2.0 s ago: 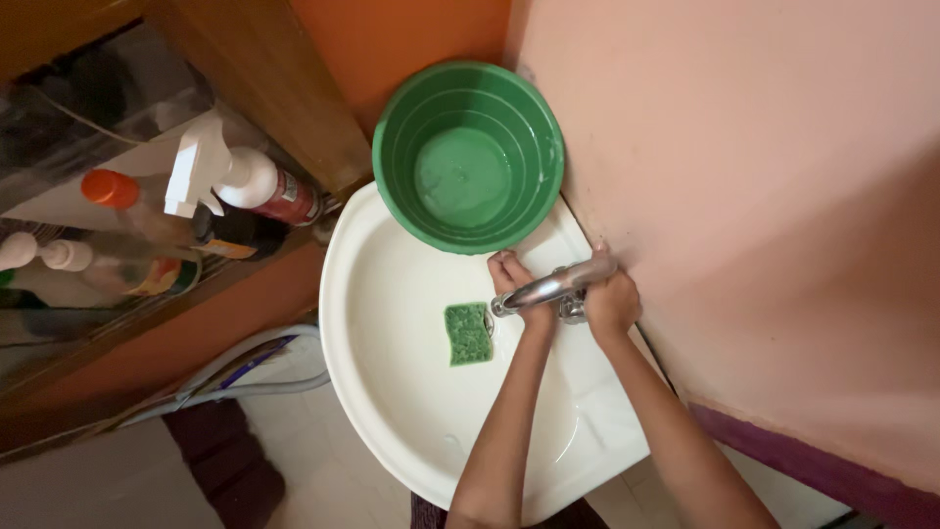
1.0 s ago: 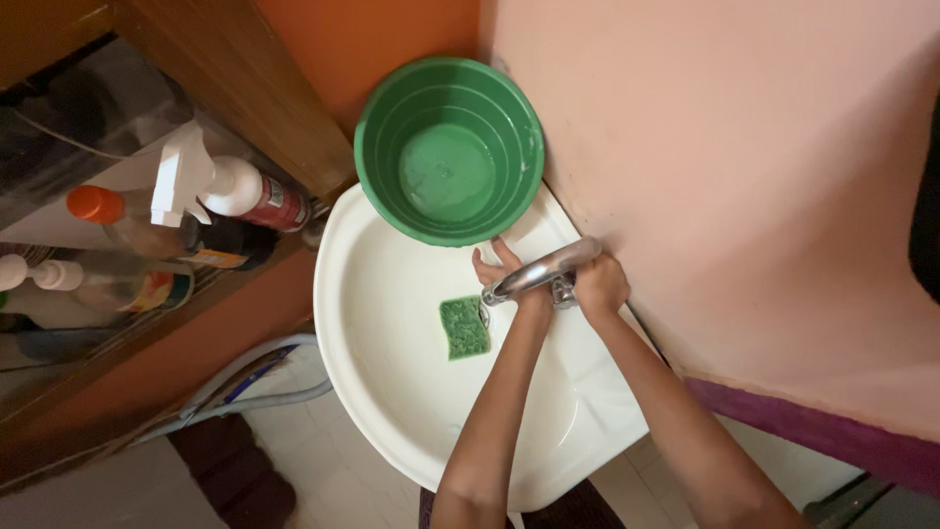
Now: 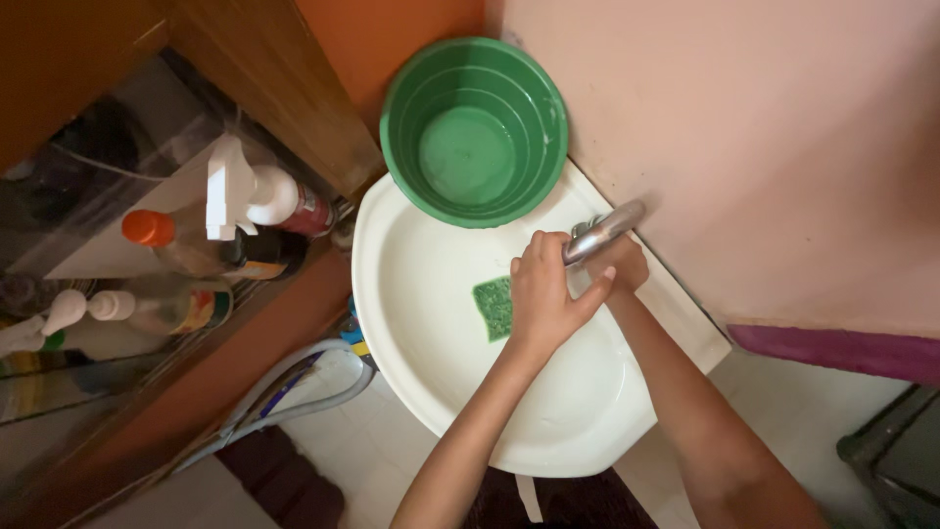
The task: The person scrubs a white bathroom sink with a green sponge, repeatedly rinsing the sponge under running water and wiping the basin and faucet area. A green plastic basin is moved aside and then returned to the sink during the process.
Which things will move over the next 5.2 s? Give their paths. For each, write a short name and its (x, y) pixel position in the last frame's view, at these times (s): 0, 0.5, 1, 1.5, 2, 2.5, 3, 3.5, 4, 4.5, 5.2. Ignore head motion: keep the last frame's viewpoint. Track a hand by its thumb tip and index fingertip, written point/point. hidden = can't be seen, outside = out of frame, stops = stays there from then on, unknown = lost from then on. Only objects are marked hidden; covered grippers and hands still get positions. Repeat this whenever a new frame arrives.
green sponge: (495, 307) (495, 307) (524, 338) (511, 362) (494, 371) (498, 378) (505, 376) (498, 370) (492, 365) (486, 359) (473, 414)
left hand: (608, 274)/(568, 244) (502, 334)/(456, 277) (453, 346)/(426, 300) (447, 344)/(416, 297) (445, 345)/(410, 300) (448, 339)/(416, 307) (447, 340)/(411, 307) (450, 338)/(412, 310) (446, 341)/(407, 310) (444, 340)/(405, 309) (429, 341)/(386, 312)
right hand: (578, 235)/(595, 252) (529, 304)/(573, 274) (516, 381)/(519, 342) (522, 407)/(511, 379) (502, 411)/(489, 375) (512, 409)/(500, 370) (511, 412)/(506, 392) (480, 376)/(486, 363) (445, 380)/(451, 337) (486, 385)/(476, 344) (466, 428)/(469, 379)

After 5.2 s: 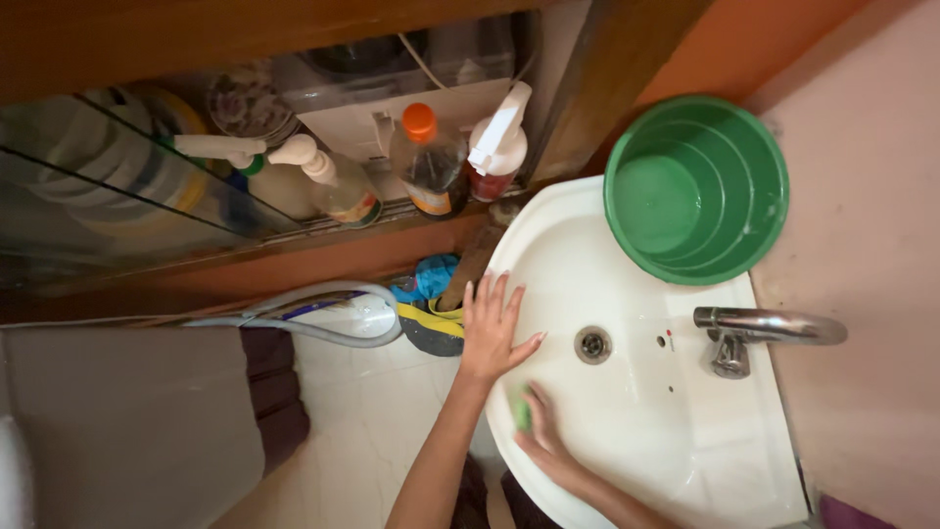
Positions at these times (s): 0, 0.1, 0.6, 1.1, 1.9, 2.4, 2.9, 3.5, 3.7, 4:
green sponge: (523, 414) (508, 327) (495, 353) (512, 314) hidden hidden (523, 394) (526, 417) (613, 438) (527, 401)
left hand: (540, 330)/(519, 285) (513, 315)/(491, 282) (440, 341)/(417, 316) (511, 337)/(496, 302) (538, 342)/(523, 327) stops
right hand: (512, 424)/(526, 382) (492, 371)/(518, 320) (474, 389)/(475, 354) (495, 324)/(522, 280) (562, 477)/(578, 459) (533, 422)/(536, 420) (505, 402)/(514, 377) (509, 427)/(519, 398) (569, 457)/(576, 431) (506, 410)/(517, 389)

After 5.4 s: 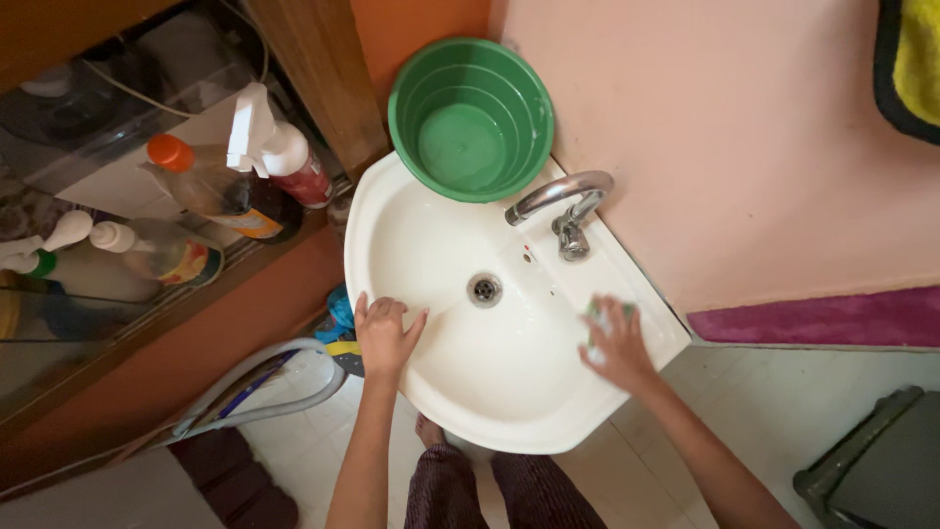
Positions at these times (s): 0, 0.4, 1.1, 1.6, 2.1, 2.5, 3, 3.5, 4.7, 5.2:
green sponge: (613, 320) (597, 334) (517, 313) (519, 312) (524, 333) (489, 368) (505, 354) (483, 283) (489, 236) (487, 247)
right hand: (579, 346)/(582, 312) (570, 370)/(569, 347) (497, 338)/(501, 306) (501, 338)/(498, 305) (506, 350)/(508, 316) (498, 392)/(483, 366) (505, 383)/(508, 346) (473, 292)/(477, 266) (486, 206)/(470, 222) (470, 208)/(456, 238)

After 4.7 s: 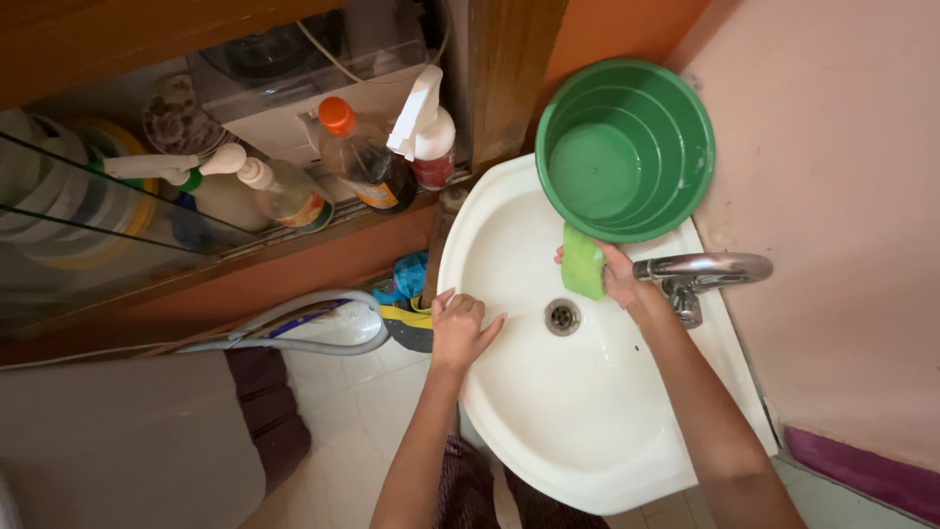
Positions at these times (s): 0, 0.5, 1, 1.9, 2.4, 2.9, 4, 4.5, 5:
green sponge: (583, 262) (584, 276) (566, 273) (609, 295) (605, 292) (597, 284) (590, 285) (594, 279) (606, 280)
left hand: (500, 316)/(480, 316) (501, 315)/(482, 316) (501, 315)/(482, 314) (502, 315)/(481, 315) (540, 322)/(515, 295) (612, 264)/(608, 268) (579, 252)/(600, 269) (587, 244)/(604, 252) (604, 246)/(616, 261)
right hand: (591, 231)/(566, 241) (581, 233)/(552, 257) (556, 229)/(536, 256) (648, 264)/(620, 280) (633, 260)/(619, 276) (612, 273)/(592, 269) (574, 289)/(602, 259) (595, 260)/(580, 261) (613, 259)/(600, 252)

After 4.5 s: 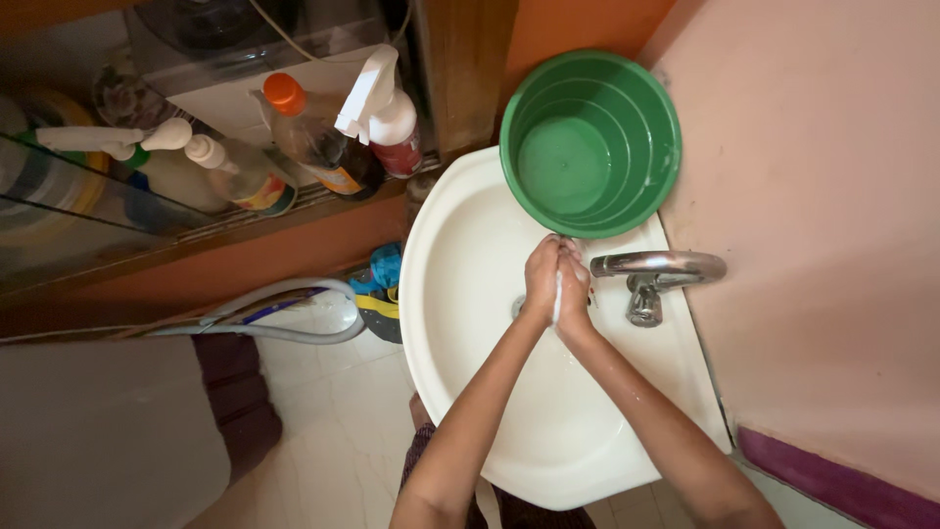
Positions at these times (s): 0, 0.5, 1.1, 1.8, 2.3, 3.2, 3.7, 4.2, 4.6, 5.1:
green sponge: (561, 275) (572, 276) (529, 301) (471, 309) (483, 299) (532, 314) (499, 355) (487, 403) (519, 388) (583, 219)
green plastic basin: (590, 144) (590, 144) (590, 144) (590, 144) (590, 144) (590, 144) (590, 144) (590, 144) (579, 148) (376, 313)
left hand: (554, 239)/(571, 248) (570, 241)/(581, 257) (507, 309)/(503, 274) (465, 301)/(447, 257) (472, 299)/(447, 254) (458, 298)/(439, 271) (460, 295)/(437, 273) (508, 274)/(465, 224) (523, 199)/(531, 200) (381, 390)/(384, 371)
right hand: (565, 256)/(550, 256) (580, 255)/(568, 248) (525, 280)/(558, 265) (456, 337)/(477, 306) (459, 327)/(482, 295) (493, 349)/(511, 311) (482, 377)/(503, 343) (497, 408)/(489, 389) (528, 391)/(529, 373) (580, 236)/(593, 221)

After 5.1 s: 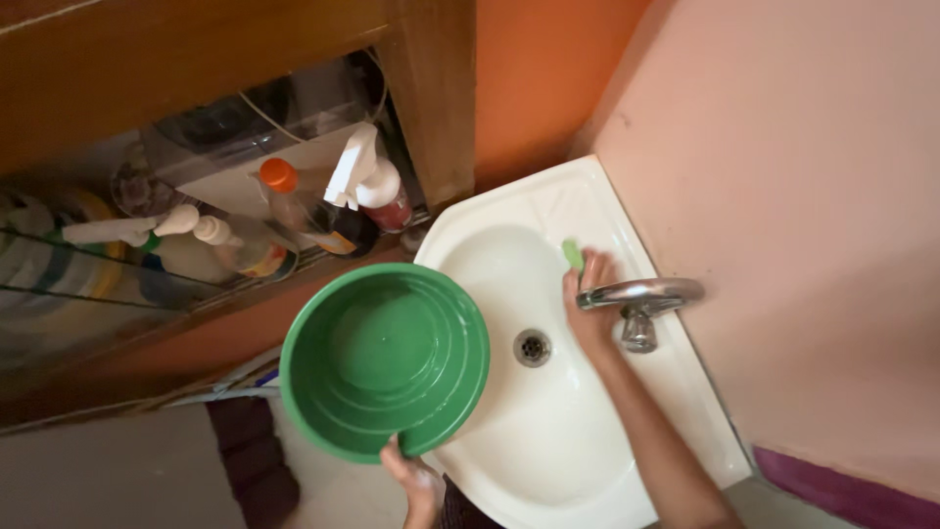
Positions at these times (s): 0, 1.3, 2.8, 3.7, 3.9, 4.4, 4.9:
green sponge: (574, 257) (519, 253) stops
green plastic basin: (385, 363) (386, 353) (431, 361) (456, 327) (454, 325) (472, 308) (414, 319)
chrome tap knob: (637, 335) (637, 335) (637, 335) (635, 334) (629, 338) (633, 332) (627, 313)
left hand: (395, 440)/(396, 421) (386, 439)/(395, 422) (428, 447)/(438, 427) (431, 414)/(439, 399) (427, 408)/(435, 395) (443, 386)/(453, 377) (390, 400)/(403, 387)
right hand: (573, 273)/(585, 258) (571, 273)/(564, 292) (597, 228)/(546, 216) (593, 332)/(623, 329) (603, 321)/(622, 324) (611, 293)/(612, 320) (554, 338)/(587, 333)

